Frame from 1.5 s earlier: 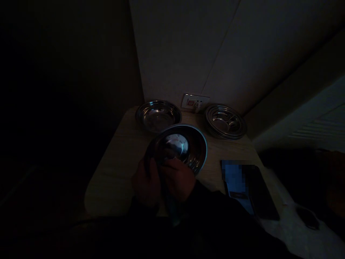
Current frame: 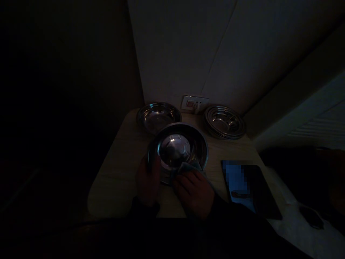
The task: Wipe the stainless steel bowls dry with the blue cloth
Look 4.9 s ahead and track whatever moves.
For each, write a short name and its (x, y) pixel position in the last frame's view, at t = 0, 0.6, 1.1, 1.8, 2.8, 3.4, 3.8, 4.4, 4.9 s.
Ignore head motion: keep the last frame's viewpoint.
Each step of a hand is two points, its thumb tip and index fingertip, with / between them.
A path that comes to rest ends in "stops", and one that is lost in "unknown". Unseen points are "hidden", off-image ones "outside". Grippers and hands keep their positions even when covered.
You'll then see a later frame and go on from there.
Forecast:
stainless steel bowl: (177, 153) (175, 152) (173, 153) (179, 155) (181, 157) (182, 159) (181, 157) (182, 156) (184, 156)
blue cloth: (188, 176) (199, 173) (200, 174) (191, 177) (191, 179) (193, 175) (193, 178) (202, 168) (203, 179)
left hand: (157, 156)/(156, 154) (153, 158)/(152, 153) (152, 158)/(151, 153) (154, 162)/(154, 154) (156, 164)/(155, 157) (158, 165)/(158, 156) (157, 164)/(157, 157) (159, 164)/(159, 155) (161, 164)/(161, 155)
right hand: (176, 185)/(172, 182) (187, 184)/(181, 180) (197, 183)/(189, 177) (180, 186)/(175, 181) (180, 178)/(176, 175) (185, 178)/(182, 176) (185, 177)/(182, 176) (189, 170)/(187, 171) (190, 171)/(189, 173)

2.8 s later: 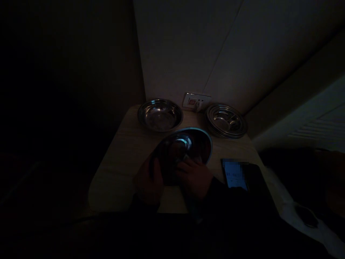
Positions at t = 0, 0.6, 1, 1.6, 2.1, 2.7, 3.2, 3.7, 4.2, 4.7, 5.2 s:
blue cloth: (191, 177) (192, 173) (193, 176) (202, 166) (203, 177) (204, 173) (203, 177) (197, 182) (190, 185) (195, 184) (193, 183)
left hand: (156, 161)/(156, 154) (158, 162)/(158, 153) (157, 160)/(157, 154) (160, 161)/(160, 152) (161, 161)/(162, 152) (162, 160)/(162, 152) (161, 159)/(162, 152) (162, 159)/(161, 151) (158, 159)/(157, 153) stops
right hand: (179, 175)/(176, 173) (185, 176)/(182, 174) (184, 175)/(182, 174) (188, 168)/(187, 169) (190, 169)/(189, 171) (191, 166)/(190, 168) (191, 173)/(189, 174) (189, 169)/(188, 171) (181, 174)/(179, 175) (179, 176)/(176, 177) (175, 173)/(172, 173)

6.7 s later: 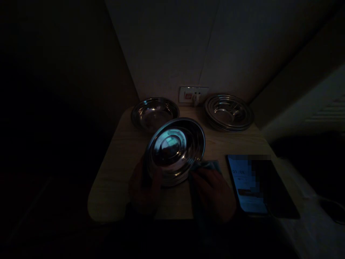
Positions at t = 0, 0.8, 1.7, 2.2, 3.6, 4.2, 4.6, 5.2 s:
blue cloth: (204, 180) (201, 177) (197, 175) (193, 166) (192, 173) (185, 181) (174, 186) (197, 172)
left hand: (157, 168)/(147, 155) (161, 165)/(149, 152) (151, 168)/(146, 157) (152, 169)/(148, 156) (155, 167)/(151, 156) (155, 167)/(152, 157) (152, 165)/(149, 156) (152, 162)/(147, 154)
right hand: (198, 182)/(190, 172) (193, 182)/(185, 173) (189, 178)/(181, 173) (180, 172)/(174, 171) (182, 171)/(176, 172) (182, 176)/(174, 178) (172, 175)/(162, 175) (183, 183)/(174, 182)

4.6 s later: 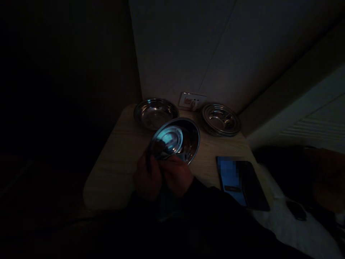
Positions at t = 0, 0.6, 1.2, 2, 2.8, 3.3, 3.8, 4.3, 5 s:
blue cloth: (171, 180) (192, 168) (196, 163) (198, 161) (203, 163) (182, 164) (193, 162) (184, 166) (191, 160)
left hand: (154, 158)/(150, 150) (153, 156)/(149, 148) (153, 155)/(150, 147) (156, 151)/(151, 141) (158, 160)/(151, 149) (155, 160)/(152, 149) (157, 160)/(157, 150) stops
right hand: (169, 170)/(160, 169) (179, 178)/(171, 176) (180, 175)/(175, 174) (191, 176)/(183, 172) (198, 170)/(190, 164) (175, 171)/(168, 172) (178, 167)/(172, 170) (175, 167)/(168, 168) (178, 171)/(171, 172)

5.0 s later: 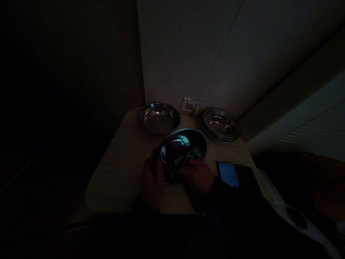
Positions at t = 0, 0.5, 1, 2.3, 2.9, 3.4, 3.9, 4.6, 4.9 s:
blue cloth: (192, 165) (182, 171) (177, 179) (202, 168) (197, 169) (188, 166) (183, 169) (185, 169) (189, 166)
left hand: (159, 161)/(158, 154) (156, 160)/(155, 155) (153, 160)/(153, 158) (166, 161)/(154, 148) (165, 163)/(163, 152) (160, 163)/(163, 157) (160, 163)/(163, 156) unknown
right hand: (178, 175)/(172, 176) (175, 178)/(167, 178) (174, 183)/(165, 183) (195, 177)/(188, 171) (181, 178)/(175, 176) (175, 175)/(170, 175) (176, 175)/(169, 175) (178, 176)/(172, 177) (179, 177)/(173, 178)

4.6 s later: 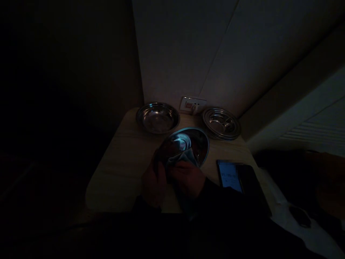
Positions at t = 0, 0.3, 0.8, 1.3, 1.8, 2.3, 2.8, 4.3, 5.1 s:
blue cloth: (185, 167) (189, 164) (181, 171) (180, 166) (192, 171) (197, 168) (214, 169) (204, 164) (202, 163)
right hand: (178, 174)/(172, 175) (179, 175)/(173, 176) (176, 174)/(171, 175) (175, 173)/(168, 172) (181, 175)/(174, 173) (187, 174)/(182, 172) (210, 174)/(201, 167) (191, 176)/(186, 175) (188, 176)/(185, 178)

